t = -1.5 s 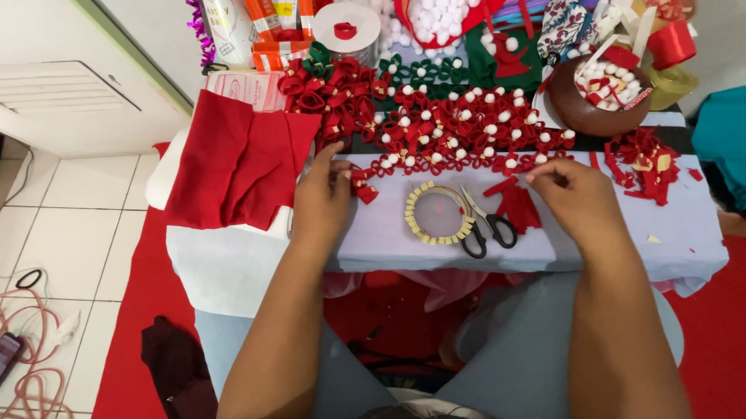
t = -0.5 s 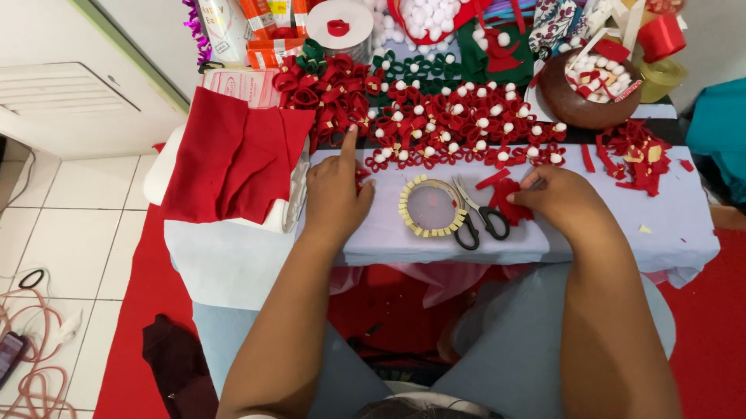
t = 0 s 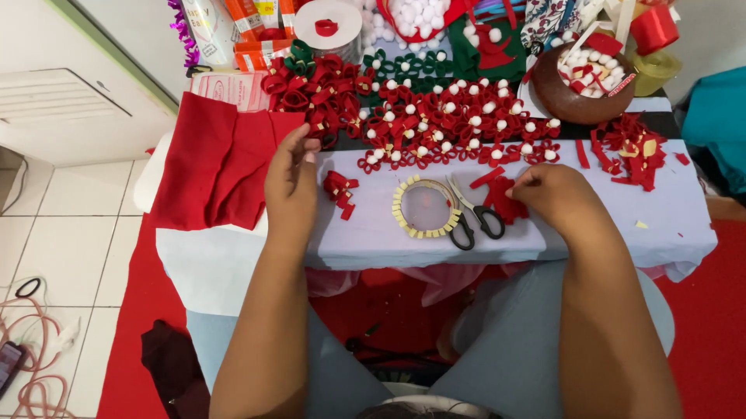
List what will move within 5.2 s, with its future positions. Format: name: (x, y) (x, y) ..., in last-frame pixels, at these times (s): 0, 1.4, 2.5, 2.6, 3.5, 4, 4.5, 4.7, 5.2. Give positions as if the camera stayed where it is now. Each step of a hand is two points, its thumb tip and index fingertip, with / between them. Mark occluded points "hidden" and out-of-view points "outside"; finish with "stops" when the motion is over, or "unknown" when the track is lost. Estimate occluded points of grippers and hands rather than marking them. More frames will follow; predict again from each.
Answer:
red felt strip: hidden hidden (463, 189) (452, 203) (419, 204) (413, 207) (421, 209) (424, 209) (424, 202)
left hand: (308, 156)/(306, 128) (359, 183)/(382, 178) (420, 212)/(426, 201) (422, 215)/(425, 196) (416, 206)/(412, 177) (413, 203)/(417, 184) (415, 202)/(412, 193) (421, 206)/(415, 198) (416, 204)/(421, 191)
right hand: (513, 192)/(510, 200) (513, 191)/(508, 180) (469, 180)/(474, 174) (461, 189)/(463, 182) (425, 212)/(425, 211) (434, 206)/(429, 207) (412, 223)/(426, 206) (420, 216)/(430, 203) (424, 206)/(430, 200)

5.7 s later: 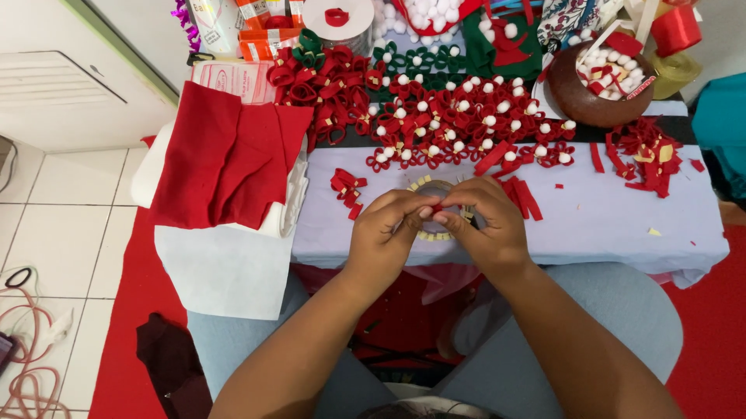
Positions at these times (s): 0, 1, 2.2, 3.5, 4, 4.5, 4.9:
red felt strip: (435, 208) (428, 206) (426, 205) (416, 199) (420, 202) (426, 214) (428, 215)
left hand: (426, 206)/(436, 194) (421, 206)/(418, 178) (423, 207)/(414, 177) (414, 199)/(404, 174) (421, 203)/(407, 170) (435, 219)/(421, 172) (438, 223)/(422, 173)
right hand: (436, 210)/(442, 203) (454, 197)/(450, 205) (486, 198)/(485, 199) (458, 205)/(467, 208) (445, 207)/(444, 200) (443, 216)/(444, 216) (443, 217)/(447, 217)

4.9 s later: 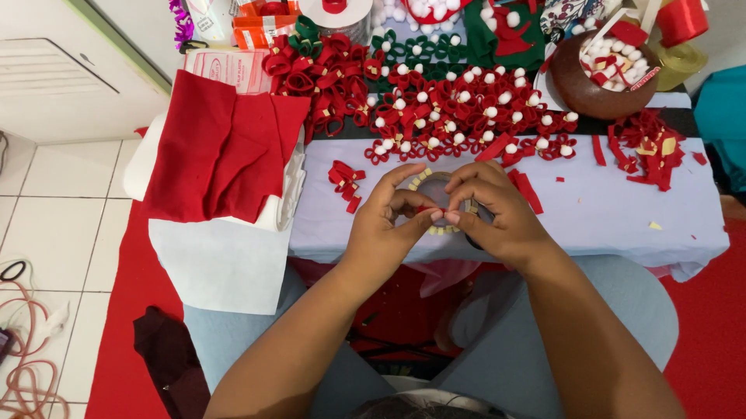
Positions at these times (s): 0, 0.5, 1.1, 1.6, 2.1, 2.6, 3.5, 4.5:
left hand: (441, 218)/(425, 167) (443, 219)/(425, 168) (444, 220)/(428, 169) (432, 206)/(417, 166) (428, 200)/(413, 168) (430, 206)/(415, 171) (425, 205)/(415, 169) (417, 199)/(407, 161)
right hand: (446, 212)/(450, 213) (446, 212)/(448, 212) (443, 210)/(449, 209) (443, 198)/(456, 188) (441, 192)/(445, 193) (442, 192)/(444, 193) (438, 197)/(439, 194) (435, 204)/(440, 189)

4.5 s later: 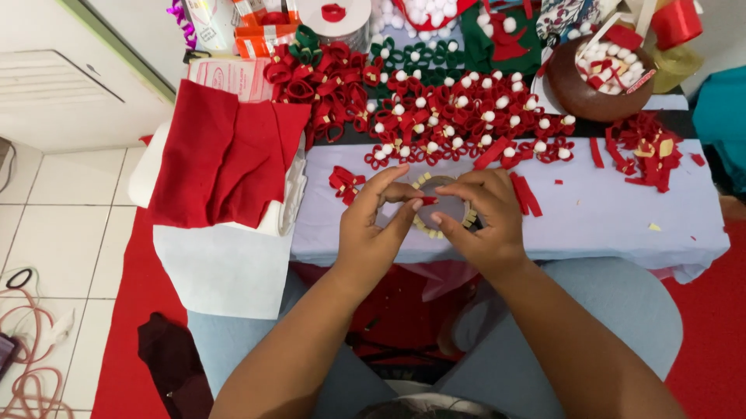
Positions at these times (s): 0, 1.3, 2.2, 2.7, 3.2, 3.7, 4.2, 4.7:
red felt strip: (427, 201) hidden (354, 160) (349, 157) stops
red felt strip: hidden hidden (537, 202) (533, 202) (474, 192) (434, 204) (412, 193) (401, 196)
left hand: (416, 201)/(405, 164) (333, 167)/(339, 141) (344, 176)/(356, 149) (329, 177)/(353, 149) (380, 184)/(401, 172) (432, 211)/(425, 177) (407, 197)/(397, 157) (395, 194)/(410, 182)
right hand: (433, 206)/(438, 191) (469, 180)/(464, 189) (527, 178)/(531, 187) (530, 184)/(527, 197) (483, 182)/(479, 180) (450, 197)/(447, 191) (482, 199)/(483, 204) (475, 206)/(477, 212)

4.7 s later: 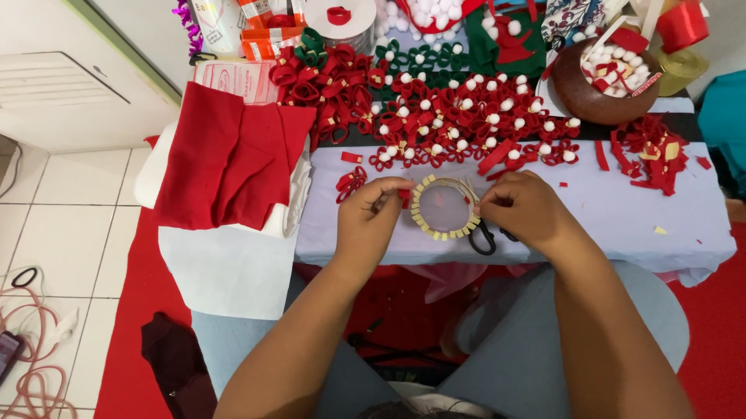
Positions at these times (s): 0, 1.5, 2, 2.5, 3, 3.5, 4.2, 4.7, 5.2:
red felt strip: (404, 198) (438, 225) (441, 228) (450, 228) (441, 226) (437, 219) (446, 203) stops
left hand: (398, 196)/(413, 184) (431, 217)/(447, 215) (437, 221)/(448, 216) (438, 226)/(451, 213) (434, 217)/(438, 195) (433, 217)/(436, 190) (451, 225)/(436, 189) (440, 216)/(434, 191) (435, 215)/(429, 187)
right hand: (478, 208)/(480, 214) (450, 213)/(447, 185) (446, 221)/(444, 184) (454, 219)/(450, 182) (442, 224)/(448, 182) (439, 224)/(444, 184) (454, 206)/(476, 167) (450, 209)/(472, 169) (449, 212)/(467, 167)

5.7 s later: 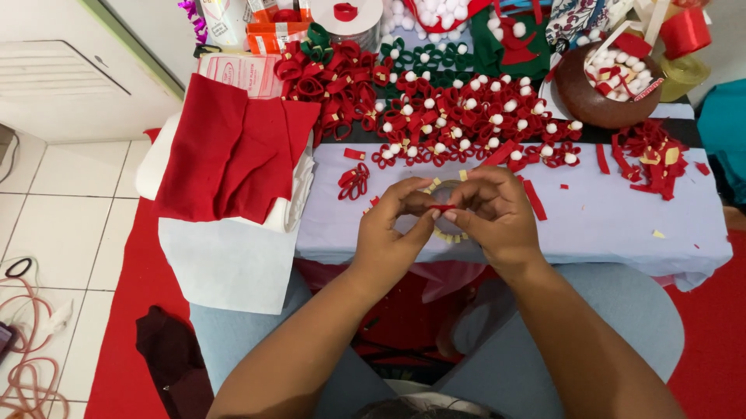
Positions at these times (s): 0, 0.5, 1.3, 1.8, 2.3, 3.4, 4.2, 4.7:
red felt strip: (442, 208) (428, 204) (434, 206) (438, 207) (430, 206) (427, 206) (426, 205) (422, 200)
left hand: (434, 212)/(429, 182) (427, 205)/(411, 167) (437, 212)/(427, 176) (436, 219)/(420, 169) (433, 213)/(421, 167) (435, 212)/(411, 161) stops
right hand: (446, 216)/(468, 173) (450, 205)/(456, 196) (433, 217)/(455, 187) (444, 210)/(468, 175) (444, 209)/(462, 185) (442, 205)/(447, 207) (443, 200)/(446, 203) (439, 203)/(443, 202)

